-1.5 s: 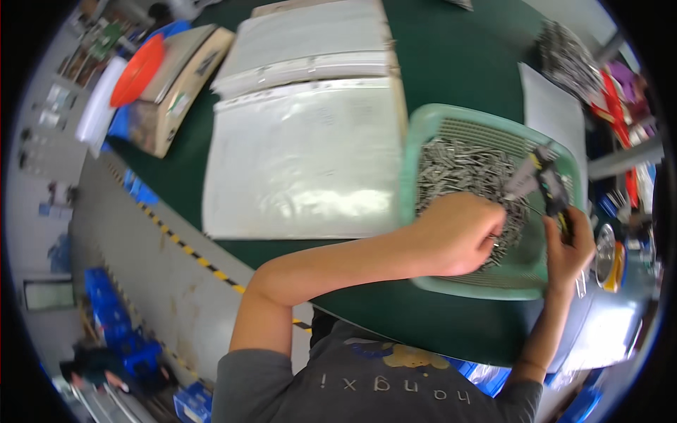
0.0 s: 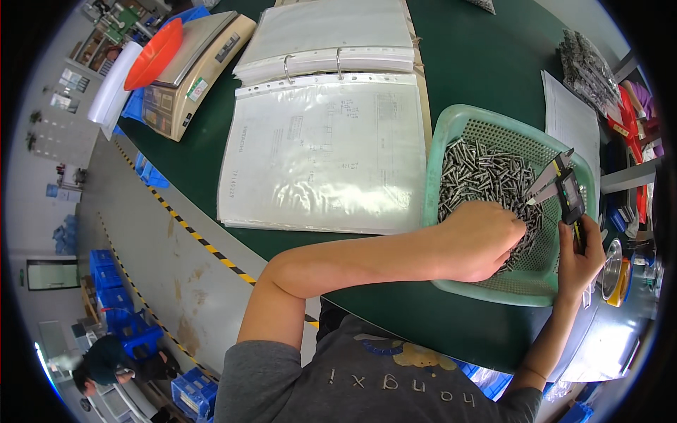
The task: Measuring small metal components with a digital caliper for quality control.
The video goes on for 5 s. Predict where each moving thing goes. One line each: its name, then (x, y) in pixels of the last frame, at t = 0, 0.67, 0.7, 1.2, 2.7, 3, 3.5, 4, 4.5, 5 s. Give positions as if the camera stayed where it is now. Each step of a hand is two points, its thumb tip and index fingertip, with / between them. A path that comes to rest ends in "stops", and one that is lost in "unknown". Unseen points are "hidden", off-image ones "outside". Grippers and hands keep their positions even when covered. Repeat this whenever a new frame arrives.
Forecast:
digital caliper: (568, 190) (559, 187) (563, 185) (550, 200) (558, 188) (560, 192) (554, 198) (540, 209) (538, 211) (536, 212)
small metal pin: hidden hidden hidden hidden hidden hidden (499, 184) (506, 215) (506, 216) (509, 224)
left hand: (502, 252)/(502, 246) (506, 232)/(508, 220) (508, 226)/(508, 213) (507, 222)/(507, 206) (456, 227)/(458, 225) (493, 230)/(491, 221) (502, 191)/(504, 183) (501, 191)/(509, 189) (502, 198)/(508, 200) (505, 206)/(510, 210)
right hand: (564, 223)/(580, 217) (554, 223)/(574, 215) (557, 223)/(576, 215) (549, 235)/(567, 221) (558, 223)/(576, 216) (557, 226)/(576, 217) (554, 231)/(573, 220) (543, 239)/(567, 224) (540, 242)/(564, 226) (539, 243)/(564, 233)

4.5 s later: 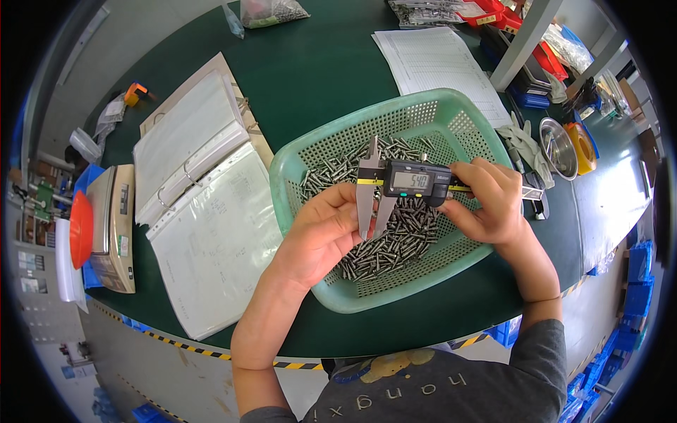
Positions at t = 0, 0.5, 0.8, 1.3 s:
digital caliper: (414, 181) (413, 183) (413, 181) (418, 157)
left hand: (354, 206)/(366, 201) (357, 213)/(372, 209) (364, 208)/(367, 202) (352, 245)/(351, 241)
right hand: (437, 204)/(452, 172) (436, 207)/(457, 177) (438, 205)/(461, 178) (442, 186)/(462, 164)

